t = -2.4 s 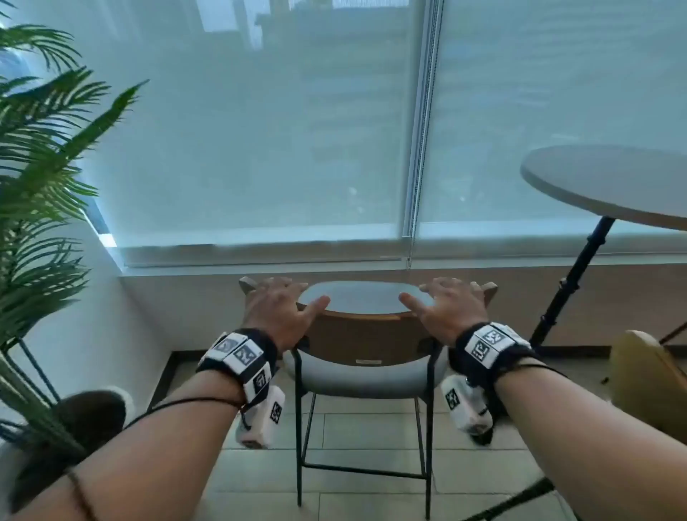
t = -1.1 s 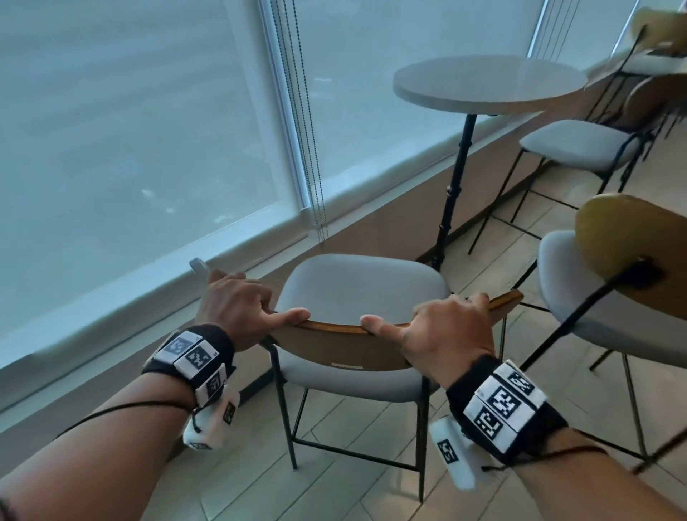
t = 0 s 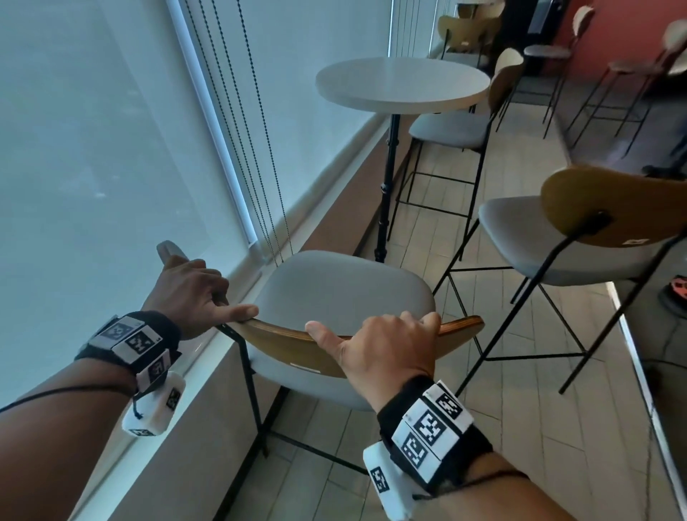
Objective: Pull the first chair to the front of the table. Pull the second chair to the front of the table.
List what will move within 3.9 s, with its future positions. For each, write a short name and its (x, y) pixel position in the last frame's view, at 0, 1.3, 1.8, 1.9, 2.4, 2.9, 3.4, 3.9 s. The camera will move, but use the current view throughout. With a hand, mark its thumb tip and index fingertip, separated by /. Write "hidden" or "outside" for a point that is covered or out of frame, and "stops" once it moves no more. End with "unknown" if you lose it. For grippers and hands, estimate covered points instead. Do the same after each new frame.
gray bar chair with wooden backrest: (338, 317) (320, 327) stops
gray bar chair with wooden backrest: (569, 245) (569, 245) (569, 245) (569, 245) (569, 245) (572, 235) (565, 230) (554, 229)
left hand: (253, 305)/(213, 313) (236, 326)/(215, 325) unknown
right hand: (308, 330)/(373, 359) (305, 356)/(335, 334) unknown

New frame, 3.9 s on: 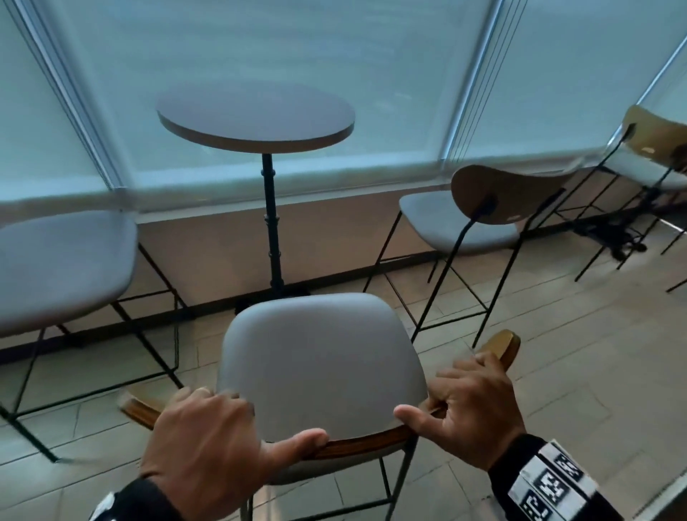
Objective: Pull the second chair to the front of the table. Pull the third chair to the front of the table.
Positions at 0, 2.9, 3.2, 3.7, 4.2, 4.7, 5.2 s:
gray bar chair with wooden backrest: (320, 376) (368, 307) stops
gray bar chair with wooden backrest: (459, 221) (459, 221) (463, 233) (453, 225) (446, 230) (433, 230) (422, 219)

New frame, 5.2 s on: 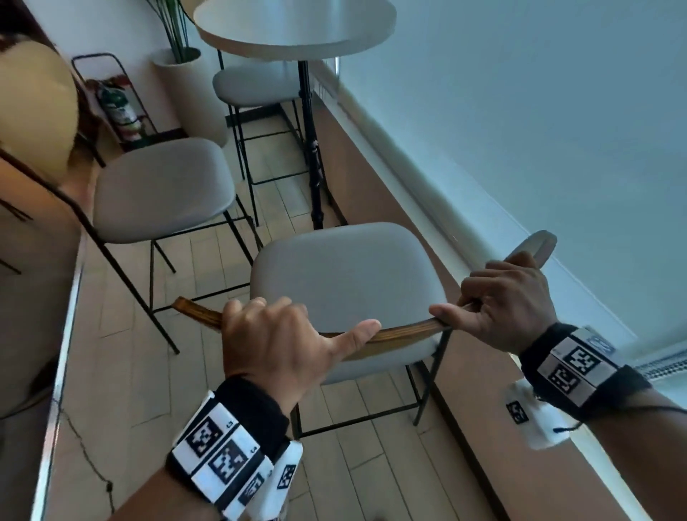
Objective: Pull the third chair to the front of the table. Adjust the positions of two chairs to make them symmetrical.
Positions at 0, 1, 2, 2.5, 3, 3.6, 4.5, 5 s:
gray bar chair with wooden backrest: (349, 295) (371, 271) (369, 281) (369, 281) (369, 281) (380, 291) (395, 281) (401, 278)
left hand: (380, 325)/(299, 355) (450, 267)/(373, 306) unknown
right hand: (435, 300)/(475, 314) (482, 244)/(509, 255) unknown

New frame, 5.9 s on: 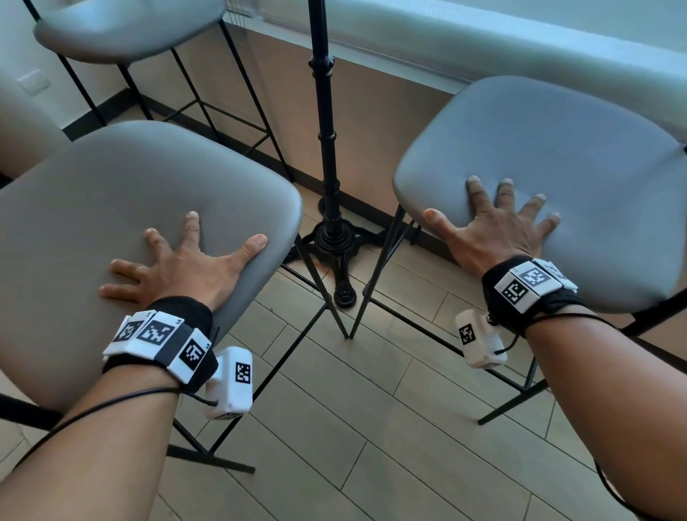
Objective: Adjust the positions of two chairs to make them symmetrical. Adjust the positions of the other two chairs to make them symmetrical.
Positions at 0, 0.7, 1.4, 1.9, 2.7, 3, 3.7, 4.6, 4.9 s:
gray bar chair with wooden backrest: (129, 27) (129, 27) (129, 27) (129, 27) (129, 27) (128, 24) (153, 39) (170, 46) (172, 48)
gray bar chair with wooden backrest: (140, 247) (136, 254) (136, 254) (136, 254) (136, 254) (136, 257) (152, 261) stops
gray bar chair with wooden backrest: (545, 191) (506, 161) stops

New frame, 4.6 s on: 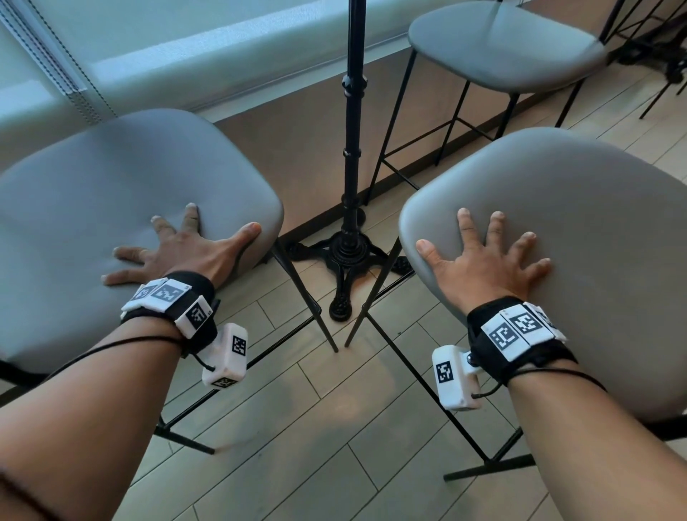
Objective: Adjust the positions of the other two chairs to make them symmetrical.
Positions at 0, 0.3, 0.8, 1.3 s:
gray bar chair with wooden backrest: (129, 231) (133, 230) (143, 226) (144, 227)
left hand: (259, 224)/(198, 208) (265, 221)/(203, 205) (274, 216)/(212, 201) (274, 216)/(213, 201)

